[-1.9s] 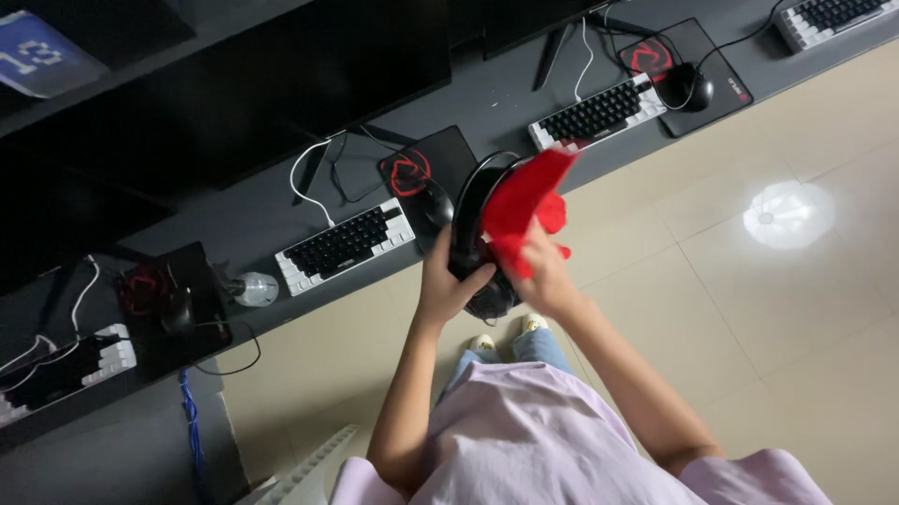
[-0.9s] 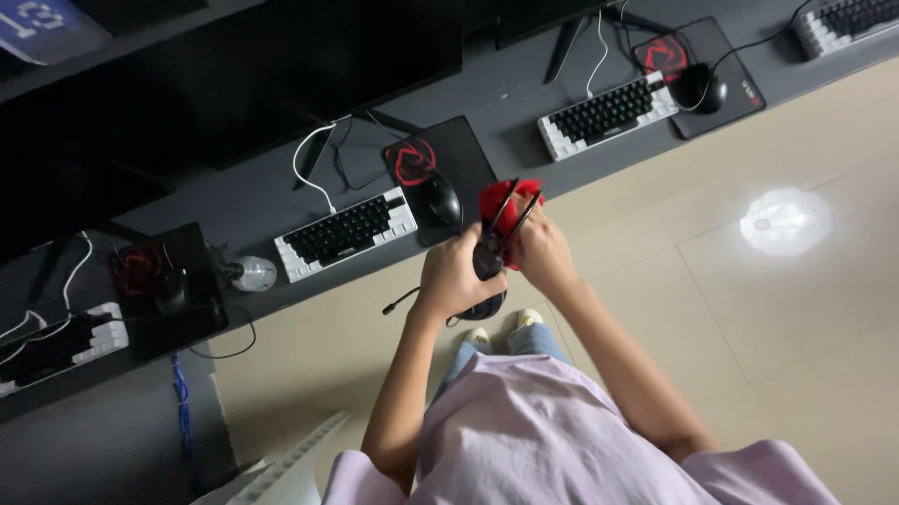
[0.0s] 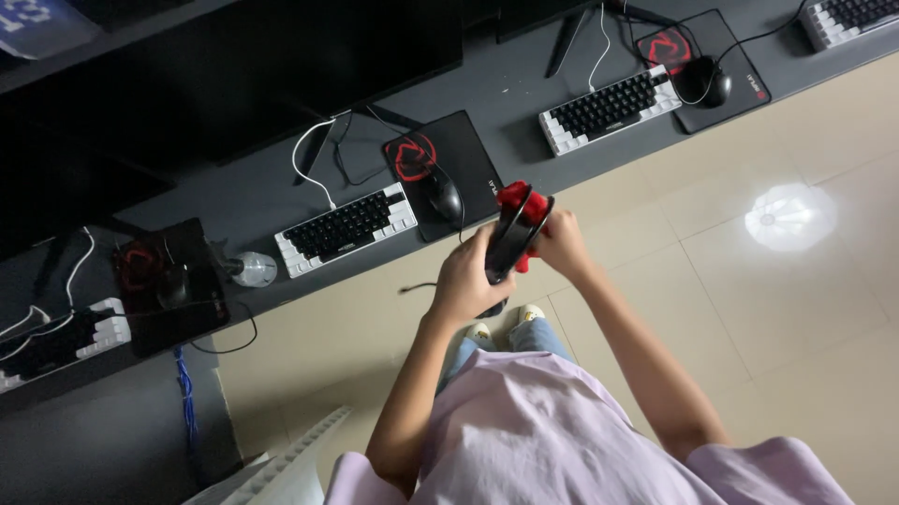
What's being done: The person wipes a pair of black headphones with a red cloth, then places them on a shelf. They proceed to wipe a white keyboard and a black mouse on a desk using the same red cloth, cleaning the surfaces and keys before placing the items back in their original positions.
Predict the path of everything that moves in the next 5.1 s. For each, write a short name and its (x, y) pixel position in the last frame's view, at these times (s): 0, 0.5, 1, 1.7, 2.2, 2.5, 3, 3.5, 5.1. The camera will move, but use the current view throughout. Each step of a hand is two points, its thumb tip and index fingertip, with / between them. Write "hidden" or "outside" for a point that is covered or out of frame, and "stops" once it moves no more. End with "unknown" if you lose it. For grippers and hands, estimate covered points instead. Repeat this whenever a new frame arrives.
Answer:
black headphones: (507, 245) (508, 233) (504, 213) (507, 223) (484, 216) (507, 191) (420, 194) (386, 186) outside
red cloth: (524, 210) (531, 231) (515, 275) (548, 231) (524, 233) (506, 265) (509, 214) (477, 278) (341, 28)
left hand: (512, 271)/(499, 223) (517, 247)/(502, 214) (507, 226)/(479, 179) (504, 253)/(484, 225) (493, 180)/(486, 192) (512, 230)/(504, 187) (439, 187)/(463, 171) (441, 185)/(398, 168) unknown
right hand: (536, 233)/(531, 221) (529, 240)/(523, 233) (503, 275)/(492, 267) (573, 193)/(560, 180) (505, 276)/(500, 217) (540, 207)/(533, 177) (533, 200)/(510, 193) (474, 230)/(467, 243) outside

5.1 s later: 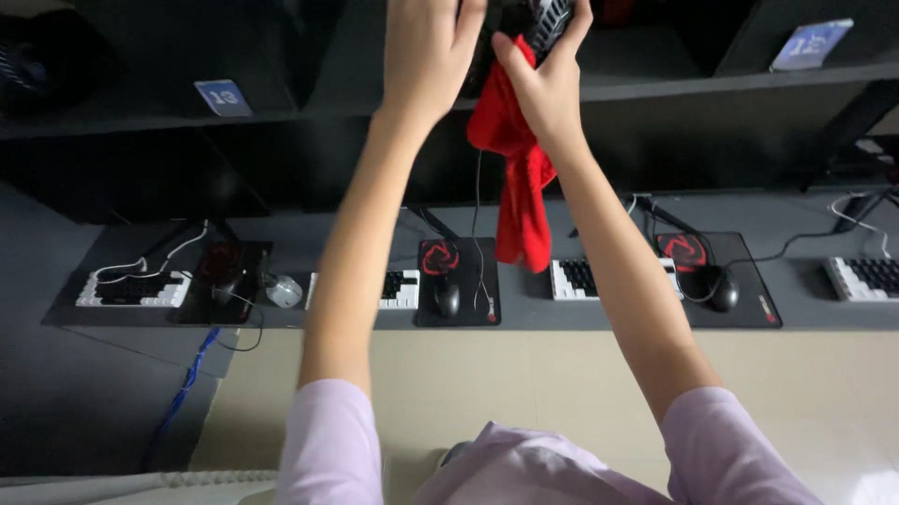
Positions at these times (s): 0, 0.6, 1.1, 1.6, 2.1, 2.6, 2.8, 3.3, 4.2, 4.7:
black headphones: (517, 25) (471, 2) (552, 6) (552, 6) hidden hidden hidden hidden hidden hidden
red cloth: (517, 154) (527, 147) (542, 248) (416, 289) (423, 217) (405, 219) (393, 244) (333, 304) (391, 341) (336, 248)
black headphones: (39, 65) (39, 65) (39, 65) (39, 65) (39, 65) (225, 77) (280, 80) (266, 196) (248, 259) (272, 257)
right hand: (498, 47)/outside (495, 48)/(544, 5) (515, 241)/(515, 189) (460, 241)/(440, 244) (380, 238)/(364, 233) (362, 240)/(352, 227) (352, 250)/(344, 235) (324, 281)/(321, 279) (392, 306)/(385, 313) (349, 293)/(333, 259)

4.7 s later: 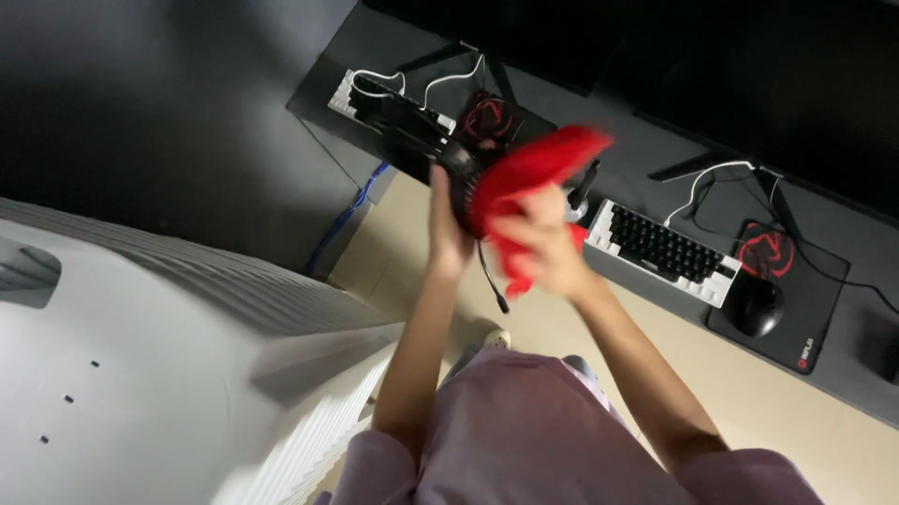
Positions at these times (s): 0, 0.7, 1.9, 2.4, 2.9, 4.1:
red cloth: (527, 185) (503, 235) (550, 253) (565, 213) (502, 244) (503, 281)
black headphones: (442, 161) (466, 166) (510, 214) (484, 194) (453, 202) (519, 206)
left hand: (430, 175)/(450, 152) (481, 207)/(489, 200) (438, 219)/(468, 212) (529, 244)/(514, 195) (461, 211)/(493, 196) (500, 236)/(474, 233)
right hand: (518, 236)/(517, 195) (505, 258)/(500, 225) (563, 225)/(522, 229) (563, 179)/(538, 189) (495, 269)/(488, 223) (492, 256)/(474, 234)

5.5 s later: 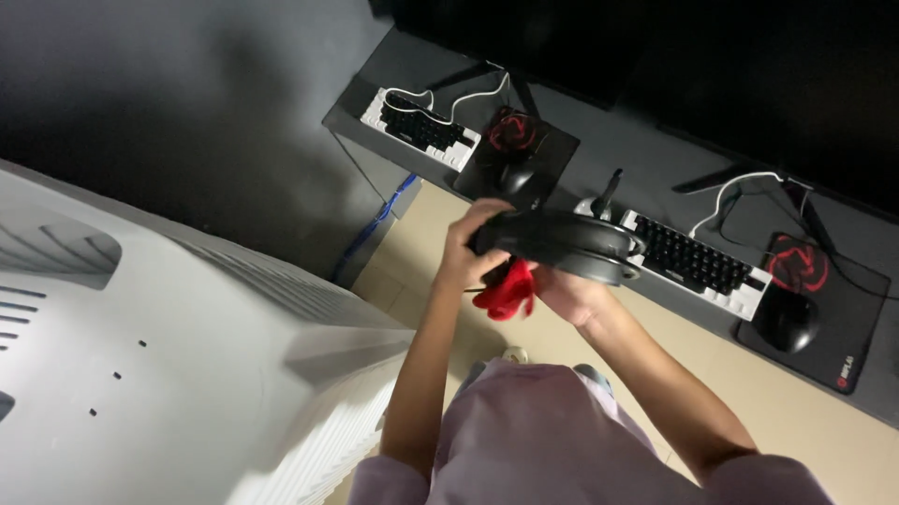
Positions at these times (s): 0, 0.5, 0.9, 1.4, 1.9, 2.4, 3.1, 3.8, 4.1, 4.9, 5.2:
red cloth: (508, 289) (517, 268) (513, 258) (539, 302) (566, 299) (549, 264) (601, 252) (557, 235) (559, 234) (541, 296) (558, 278)
black headphones: (548, 245) (538, 193) (519, 182) (542, 204) (510, 241) (495, 234) (440, 193) (563, 180) (587, 190) (596, 263) (606, 249)
left hand: (507, 247)/(502, 209) (491, 196)/(501, 192) (478, 197)/(487, 194) (477, 207)/(499, 199) (503, 231)/(536, 237) (486, 230)/(505, 234) (422, 212)/(441, 201) (527, 215)/(505, 191) (531, 198)/(518, 182) (562, 256)/(563, 219) (558, 238)/(561, 210)
right hand: (526, 264)/(518, 255) (513, 268)/(516, 259) (486, 257)/(506, 219) (526, 228)/(533, 227) (559, 206)/(537, 215) (555, 235)/(549, 212) (625, 245)/(595, 223) (528, 214)/(523, 201) (526, 239)/(526, 210) (584, 258)/(563, 247) (558, 284)/(548, 279)

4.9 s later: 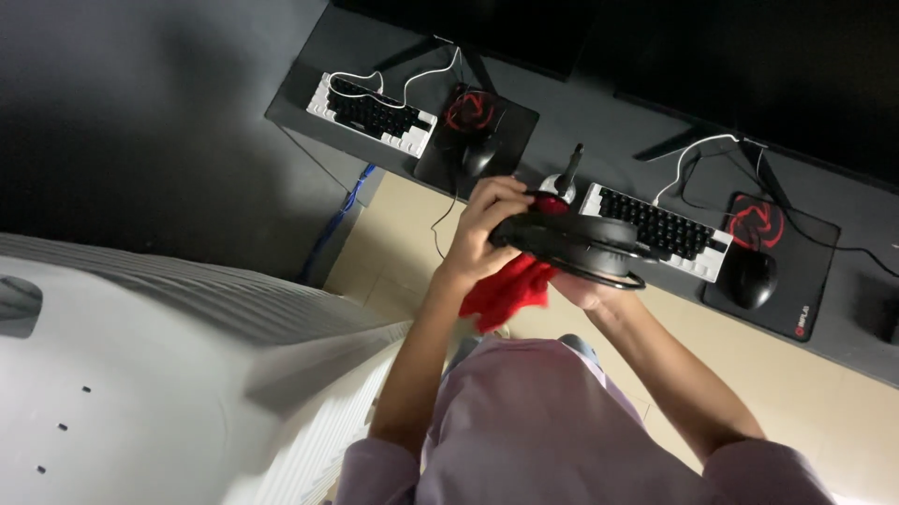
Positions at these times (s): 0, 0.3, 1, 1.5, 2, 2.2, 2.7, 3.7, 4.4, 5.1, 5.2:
red cloth: (513, 281) (530, 261) (516, 207) (566, 195) (542, 184) (526, 202) (526, 220) (557, 239) (566, 246) (553, 238) (540, 236)
black headphones: (565, 244) (574, 229) (512, 157) (495, 174) (512, 210) (503, 220) (511, 229) (510, 226) (532, 229) (529, 232) (505, 221)
left hand: (529, 241)/(528, 203) (523, 223)/(524, 193) (469, 188)/(467, 177) (487, 201)/(468, 193) (516, 227)/(489, 190) (509, 235)/(488, 192) (519, 244)/(501, 210) (514, 221)/(497, 199) (527, 250)/(512, 206) (541, 262)/(530, 236) (524, 225)/(513, 206)
right hand: (553, 239)/(533, 229) (530, 267)/(521, 262) (491, 231)/(493, 231) (568, 206)/(557, 200) (528, 196)/(527, 183) (515, 227)/(512, 217) (536, 203)/(533, 205) (584, 223)/(558, 211) (609, 202)/(585, 195) (581, 207)/(558, 206) (578, 210)/(545, 210)

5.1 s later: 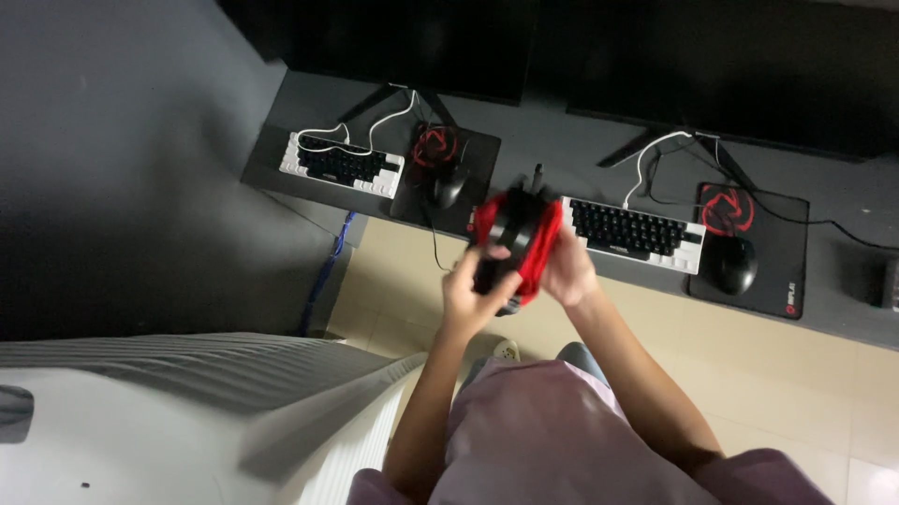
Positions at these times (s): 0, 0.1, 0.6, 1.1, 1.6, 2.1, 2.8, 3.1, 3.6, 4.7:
red cloth: (535, 245) (522, 246) (530, 252) (510, 275) (506, 276) (562, 257) (489, 218) (461, 140) (463, 75) (493, 105)
black headphones: (508, 245) (483, 239) (463, 204) (474, 186) (444, 184) (432, 148) (442, 44) outside outside outside
left hand: (521, 276)/(506, 253) (498, 243)/(485, 225) (403, 174)/(392, 176) (462, 201)/(448, 205) (467, 193)/(456, 176) (472, 178)/(454, 155) (473, 69)/outside outside outside (487, 119)/(482, 69)
right hand: (558, 211)/(535, 214) (555, 214)/(523, 220) (554, 242)/(540, 239) (514, 239)/(512, 250) (507, 263)/(509, 277) (557, 227)/(565, 209) (527, 107)/(503, 95) outside outside (503, 66)/(484, 43)

